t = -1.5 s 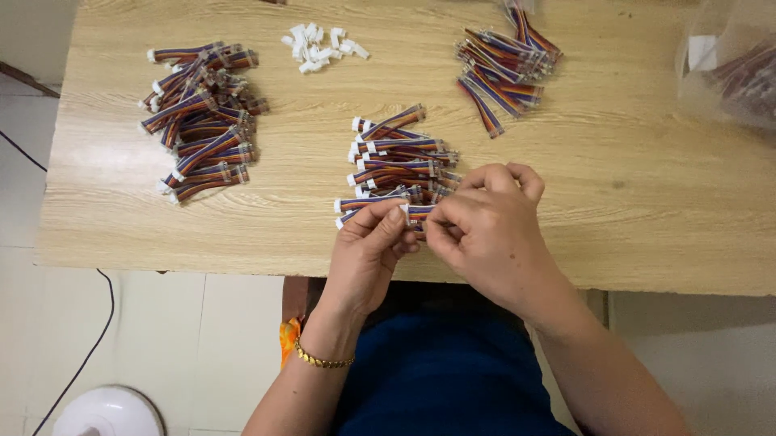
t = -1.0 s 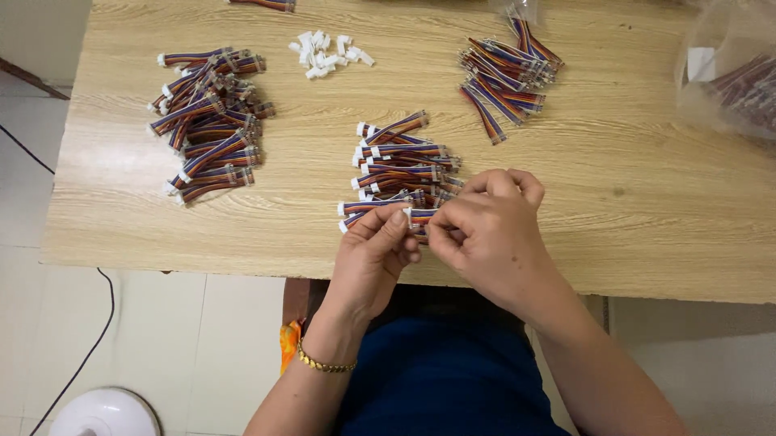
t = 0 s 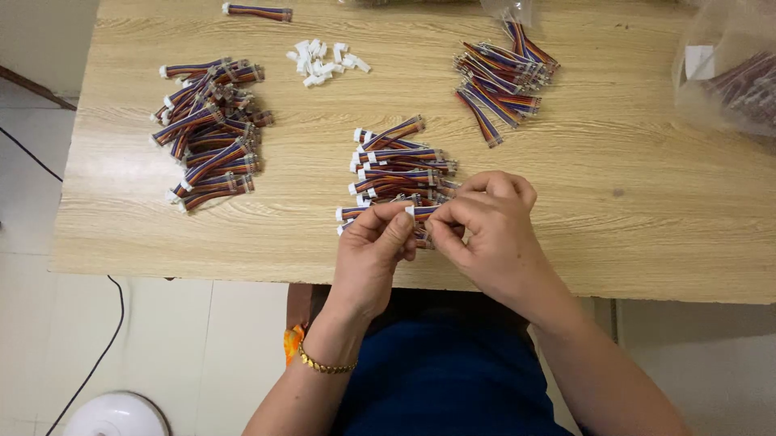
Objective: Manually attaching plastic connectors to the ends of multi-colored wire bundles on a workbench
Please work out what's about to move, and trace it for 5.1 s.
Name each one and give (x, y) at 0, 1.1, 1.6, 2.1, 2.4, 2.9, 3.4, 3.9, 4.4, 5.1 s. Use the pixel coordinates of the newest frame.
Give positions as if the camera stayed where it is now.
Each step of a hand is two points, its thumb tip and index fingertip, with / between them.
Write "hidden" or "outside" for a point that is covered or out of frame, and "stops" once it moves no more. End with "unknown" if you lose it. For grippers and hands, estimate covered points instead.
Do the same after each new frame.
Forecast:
multi-colored wire bundle with white connector: (424, 216) (423, 210) (408, 178) (400, 176) (400, 176) (400, 176) (400, 176) (400, 176) hidden hidden
multi-colored wire bundle: (480, 117) (480, 117) (480, 117) (480, 115) (481, 114) (485, 123) (505, 105) (528, 96) (444, 174) (444, 172)
left hand: (407, 218)/(411, 208) (409, 209)/(412, 202) (365, 186)/(363, 175) (365, 185)/(364, 168) (368, 189)/(369, 173) (367, 202)/(370, 184) (370, 209)/(373, 188) (377, 212)/(379, 193) (425, 184)/(428, 157) (427, 194)/(437, 195)
right hand: (431, 223)/(436, 232) (428, 214)/(434, 222) (489, 156)/(487, 139) (481, 138)/(507, 133) (485, 135)/(509, 130) (493, 144)/(504, 143) (534, 115)/(536, 105) (562, 105)/(564, 92) (468, 161)/(466, 133) (448, 169)/(448, 141)

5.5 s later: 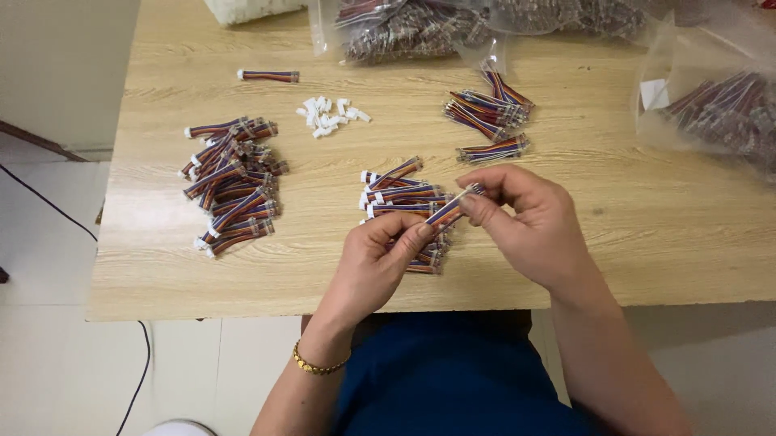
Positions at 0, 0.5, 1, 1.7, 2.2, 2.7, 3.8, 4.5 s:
multi-colored wire bundle: (451, 210) (454, 212) (431, 227) (420, 213) (423, 207) (434, 189) (440, 197) (436, 213)
white plastic connector: hidden hidden hidden (358, 113) (358, 113) hidden (414, 193) (414, 208)
left hand: (429, 229)/(436, 233) (416, 231)/(422, 235) (419, 231)/(420, 229) (398, 209)/(414, 214) (414, 207)/(418, 203) (363, 131)/(366, 119) (403, 196)/(416, 176) (405, 207)/(419, 187)
right hand: (464, 199)/(464, 180) (478, 202)/(464, 167) (431, 226)/(442, 231) (429, 212)/(430, 224) (426, 215)/(427, 221) (440, 192)/(438, 197) (443, 202)/(442, 212) (439, 219)/(439, 231)

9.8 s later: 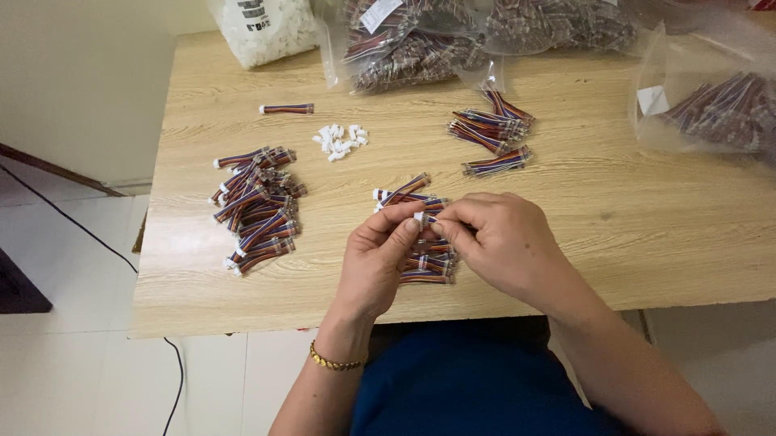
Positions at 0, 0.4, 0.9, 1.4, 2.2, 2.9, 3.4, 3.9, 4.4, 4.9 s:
multi-colored wire bundle: (434, 220) (433, 221) (434, 223) (437, 235) (450, 239) (457, 246) (451, 232) (450, 216) stops
white plastic connector: (420, 218) (420, 219) (421, 222) (424, 234) (435, 236) (446, 244) (427, 226) (421, 204) (419, 211) (426, 214)
left hand: (414, 223)/(421, 206) (417, 223)/(424, 209) (419, 223)/(425, 211) (426, 239)/(429, 226) (437, 240)/(442, 228) (450, 248)/(452, 233) (427, 231)/(428, 222) (432, 222)/(436, 219) (423, 224)/(428, 226) (436, 230)/(438, 224)
right hand: (441, 223)/(444, 228) (439, 221)/(443, 231) (446, 226)/(446, 229) (445, 235)/(445, 239) (452, 241)/(465, 249) (460, 247)/(470, 256) (451, 240)/(456, 245) (461, 218)/(460, 230) (454, 223)/(455, 193) (445, 230)/(448, 237)

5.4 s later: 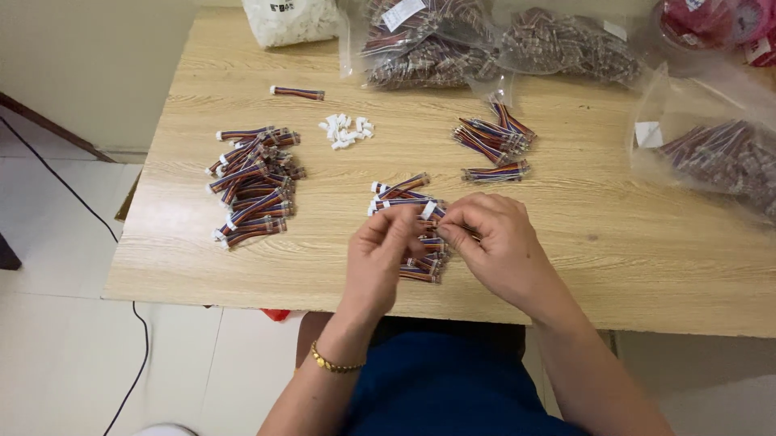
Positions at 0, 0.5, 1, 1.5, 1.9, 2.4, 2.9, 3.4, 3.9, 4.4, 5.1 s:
multi-colored wire bundle: (445, 217) (434, 224) (438, 230) (436, 231) (436, 232) (437, 232) (437, 229) (436, 231) (434, 229) stops
white plastic connector: (428, 210) (416, 221) (423, 228) (423, 230) (422, 231) (423, 231) (423, 228) (422, 230) (421, 228) (422, 226) (425, 220)
left hand: (411, 210)/(419, 209) (409, 211)/(420, 210) (416, 217)/(426, 216) (417, 218)/(427, 217) (416, 219)/(429, 221) (415, 217)/(428, 219) stops
right hand: (441, 224)/(442, 234) (433, 252)/(436, 257) (447, 241)/(450, 250) (445, 239)/(448, 250) (445, 240)/(450, 251) (446, 243)/(448, 250) (447, 238)/(451, 247) (444, 240)/(451, 250) (443, 237)/(448, 247) (439, 232)/(444, 241) (435, 231)/(439, 238)

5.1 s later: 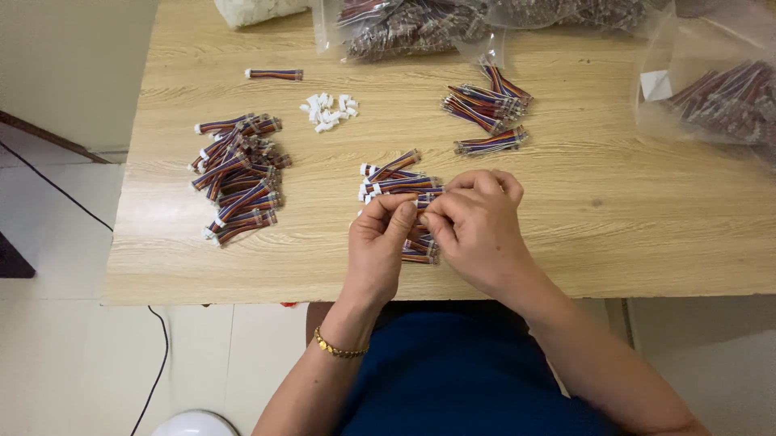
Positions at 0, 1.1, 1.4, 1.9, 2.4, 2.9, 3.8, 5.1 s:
multi-colored wire bundle: (426, 205) (409, 208) (409, 208) (409, 208) hidden hidden hidden hidden
white plastic connector: (415, 203) (376, 194) (376, 194) hidden hidden hidden hidden hidden
multi-colored wire bundle: (490, 144) (485, 140) (489, 140) (511, 126) (455, 183) (437, 194) (452, 192) (428, 223)
left hand: (411, 205)/(415, 196) (363, 197)/(365, 192) (364, 201)/(367, 195) (383, 203)/(384, 191) (436, 187)/(442, 179) (435, 209)/(447, 210) (419, 210)/(427, 218) (419, 227)/(425, 231)
right hand: (426, 214)/(431, 221) (502, 138)/(516, 128) (510, 134)/(518, 134) (541, 123)/(544, 129) (474, 169)/(471, 162) (444, 179)/(451, 192) (478, 170)/(482, 185) (431, 221)/(439, 227)

